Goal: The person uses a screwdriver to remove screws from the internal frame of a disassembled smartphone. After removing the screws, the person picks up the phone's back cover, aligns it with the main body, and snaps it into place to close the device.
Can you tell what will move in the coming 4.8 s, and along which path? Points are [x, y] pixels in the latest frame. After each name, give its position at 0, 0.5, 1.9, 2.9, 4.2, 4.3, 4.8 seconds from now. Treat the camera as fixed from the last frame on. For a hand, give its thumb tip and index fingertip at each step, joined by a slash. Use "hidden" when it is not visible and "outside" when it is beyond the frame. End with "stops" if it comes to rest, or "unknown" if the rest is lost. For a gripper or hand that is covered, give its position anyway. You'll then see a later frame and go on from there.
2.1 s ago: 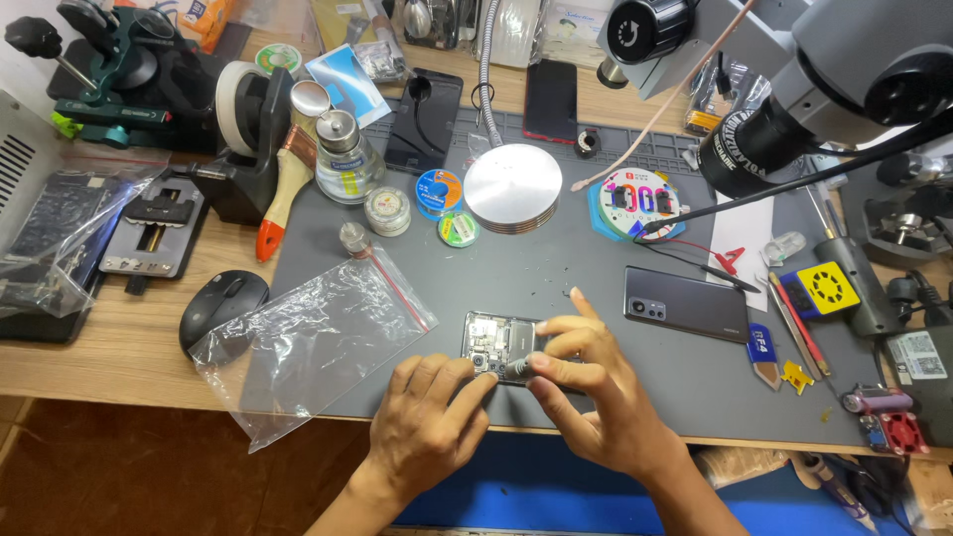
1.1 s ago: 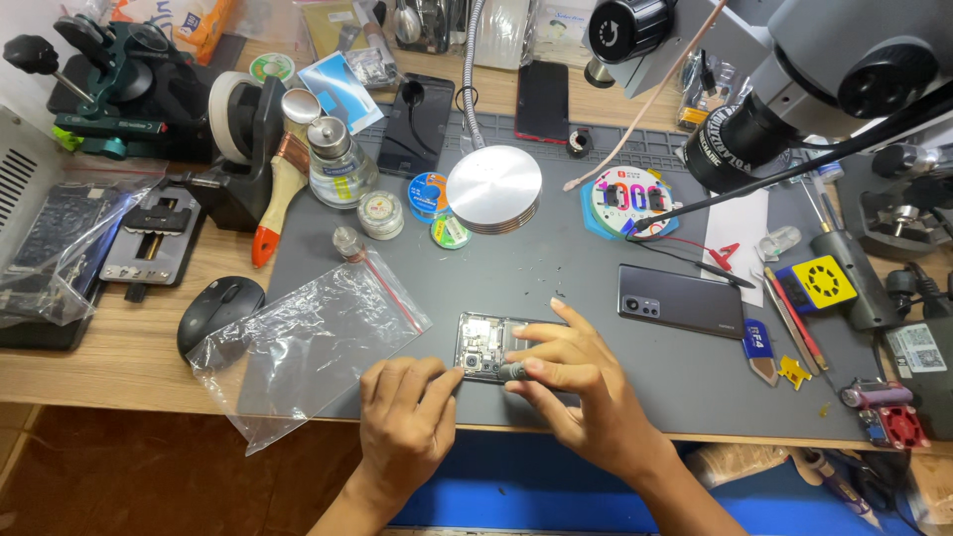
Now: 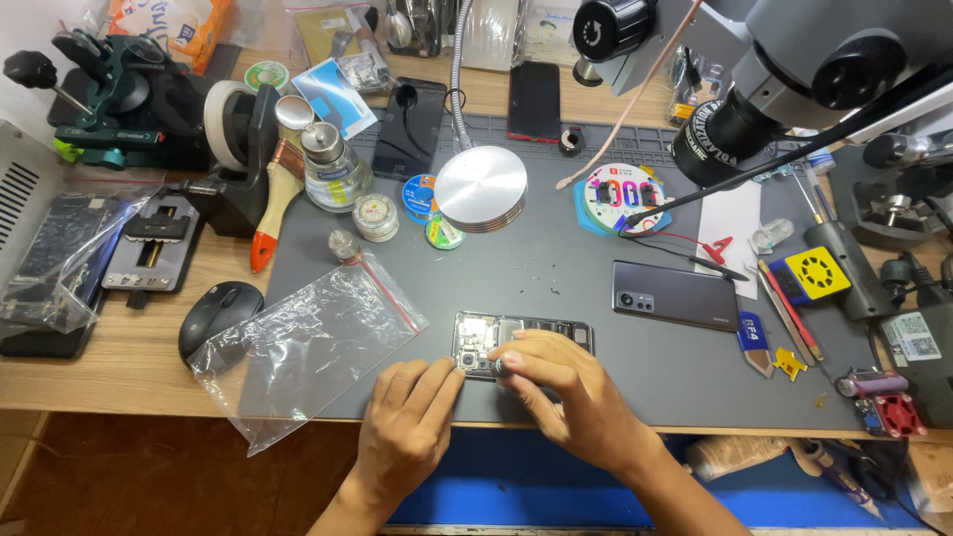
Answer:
gray precision screwdriver: [499, 365] [596, 263] [490, 368] [507, 357] [509, 324] [503, 326] [501, 333]
left hand: [447, 392]/[458, 372] [440, 389]/[455, 374] [463, 366]/[468, 366] [463, 370]/[470, 369] [426, 349]/[443, 328] stops
right hand: [510, 378]/[512, 362] [592, 280]/[630, 249] [499, 385]/[512, 370] [521, 376]/[551, 343] [510, 348]/[520, 308] [513, 345]/[510, 308] [518, 344]/[513, 330]

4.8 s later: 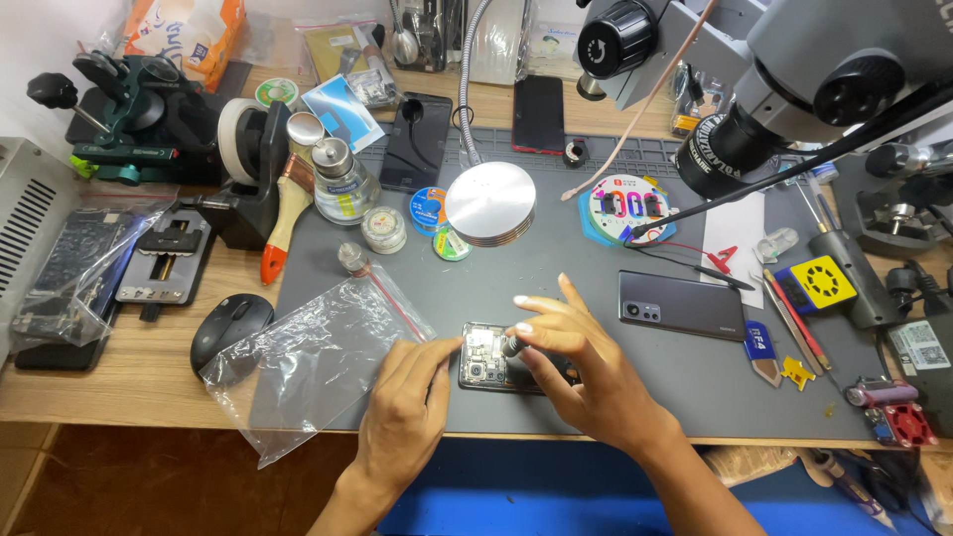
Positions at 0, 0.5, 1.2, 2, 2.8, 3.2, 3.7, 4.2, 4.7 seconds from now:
gray precision screwdriver: [512, 344] [530, 340] [601, 265] [628, 272] [634, 284] [594, 307] [546, 315] [528, 322] [523, 328]
opened smartphone with exposed internals: [529, 360] [529, 360] [529, 360] [529, 360] [529, 360] [529, 360] [569, 379] stops
left hand: [440, 363]/[457, 341] [443, 365]/[462, 345] [448, 363]/[463, 344] [554, 287]/[547, 281] [570, 312]/[568, 308] [498, 337]/[492, 288] [483, 368]/[505, 343] [477, 369]/[504, 350] [475, 370]/[507, 350]
right hand: [528, 354]/[524, 341] [535, 355]/[549, 325] [603, 283]/[629, 257] [623, 287]/[654, 263] [643, 301]/[695, 263] [588, 335]/[654, 289] [549, 345]/[571, 302] [534, 347]/[547, 306] [539, 344]/[532, 326]

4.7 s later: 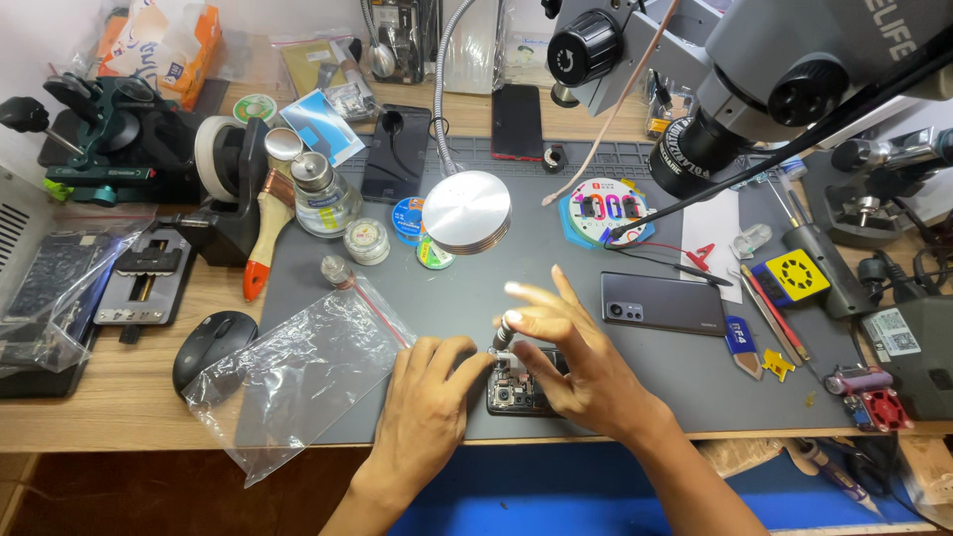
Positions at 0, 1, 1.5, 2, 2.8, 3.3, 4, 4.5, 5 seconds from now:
gray precision screwdriver: [505, 332] [589, 282] [585, 283] [597, 284] [609, 289] [624, 290] [588, 309] [531, 323] [524, 331]
left hand: [461, 377]/[491, 355] [508, 383]/[513, 349] [516, 388]/[513, 347] [521, 336]/[523, 313] [546, 306]/[542, 306] [559, 310]/[561, 308] [540, 342]/[548, 314] [475, 364]/[501, 349] [485, 366]/[506, 346]
right hand: [522, 348]/[512, 330] [596, 298]/[626, 267] [586, 302]/[609, 270] [599, 301]/[629, 269] [614, 301]/[649, 266] [634, 302]/[685, 266] [591, 332]/[641, 296] [535, 347]/[542, 309] [537, 342]/[535, 324]

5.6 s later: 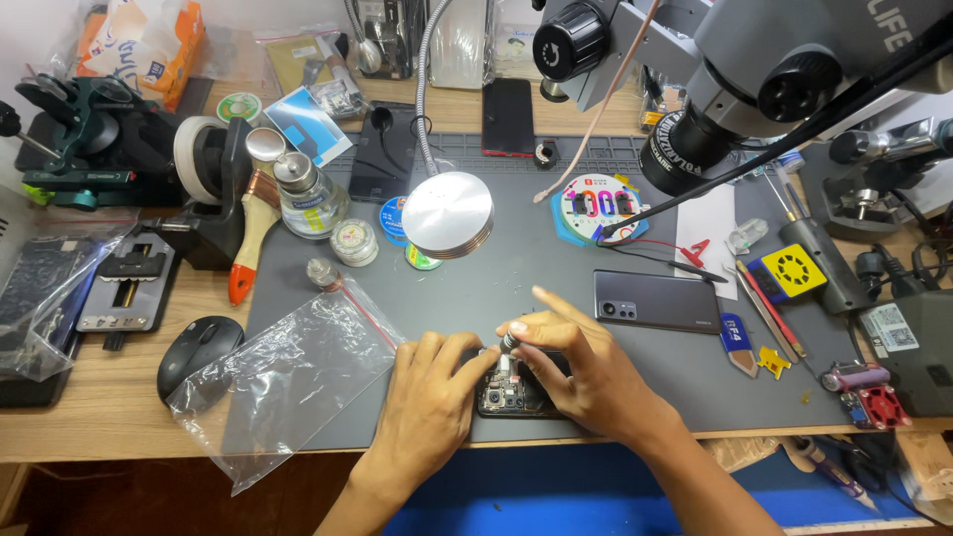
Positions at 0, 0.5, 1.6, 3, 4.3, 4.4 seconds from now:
gray precision screwdriver: [509, 342] [564, 292] [523, 342] hidden [551, 272] [546, 278]
left hand: [473, 372]/[498, 349] [469, 376]/[494, 340] [468, 370]/[465, 376] [433, 356]/[452, 328] [440, 357]/[461, 335] [440, 356]/[461, 334]
right hand: [523, 353]/[523, 337] [569, 309]/[590, 274] [532, 365]/[575, 326] [507, 425]/[496, 418] [553, 290]/[579, 253] [547, 300]/[568, 258]

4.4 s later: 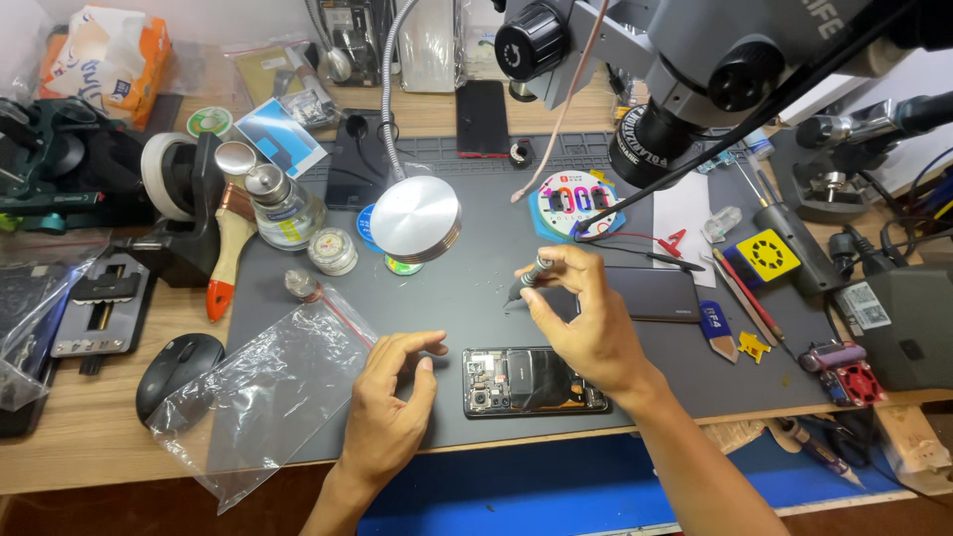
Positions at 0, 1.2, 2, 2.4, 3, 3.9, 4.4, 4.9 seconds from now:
gray precision screwdriver: [526, 278] [557, 273] [525, 322] [494, 346] [484, 359] [500, 350] [528, 271] [532, 284]
left hand: [423, 362]/[444, 339] [504, 310]/[495, 296] [489, 350]/[494, 342] [412, 358]/[435, 333] [414, 362]/[438, 336] [446, 379]/[469, 370] [433, 372]/[453, 349] [437, 367]/[451, 347]
right hand: [528, 300]/[546, 257] [560, 289]/[599, 250] [531, 347]/[569, 300] [505, 367]/[507, 326] [499, 370]/[495, 354] [516, 363]/[520, 340] [539, 285]/[555, 251] [539, 300]/[551, 261]

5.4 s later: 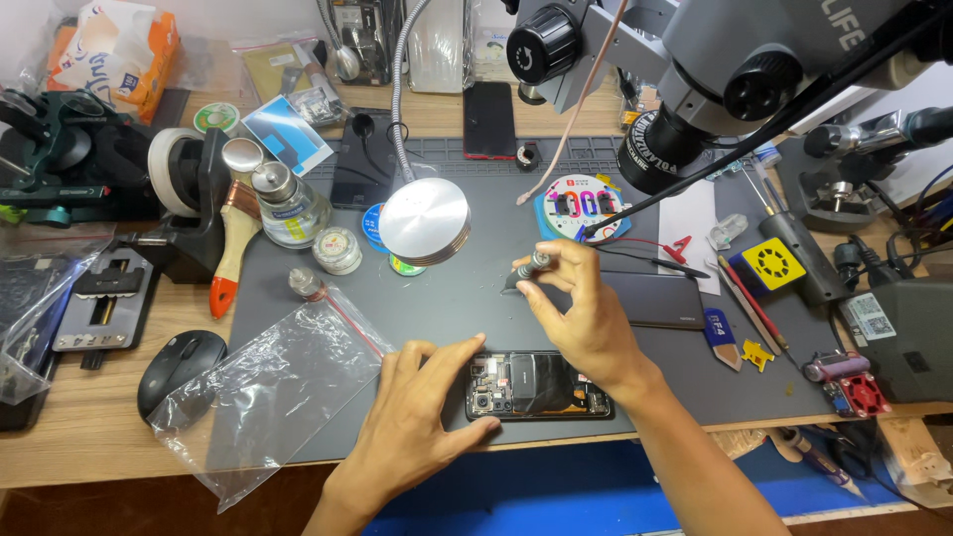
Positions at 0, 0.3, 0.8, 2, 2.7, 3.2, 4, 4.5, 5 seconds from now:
gray precision screwdriver: [524, 270] [539, 275] [511, 330] [498, 349] [480, 365] [481, 371] [577, 319] [615, 320] [589, 323]
opened smartphone with exposed internals: [538, 386] [529, 377] [518, 373] [518, 373] [518, 373] [518, 373] [522, 372] [518, 367] [498, 359]
left hand: [492, 427]/[480, 340] [487, 419]/[471, 336] [462, 383]/[461, 371] [403, 356]/[420, 331] [403, 358]/[422, 334] [406, 360]/[427, 336] [489, 413]/[470, 343] [475, 406]/[457, 335] [451, 395]/[431, 329]
right hand: [524, 292]/[544, 252] [538, 295]/[568, 256] [522, 338]/[550, 294] [506, 378]/[514, 329] [497, 381]/[487, 352] [496, 382]/[496, 365] [578, 341]/[614, 296] [611, 346]/[643, 300] [588, 344]/[615, 299]

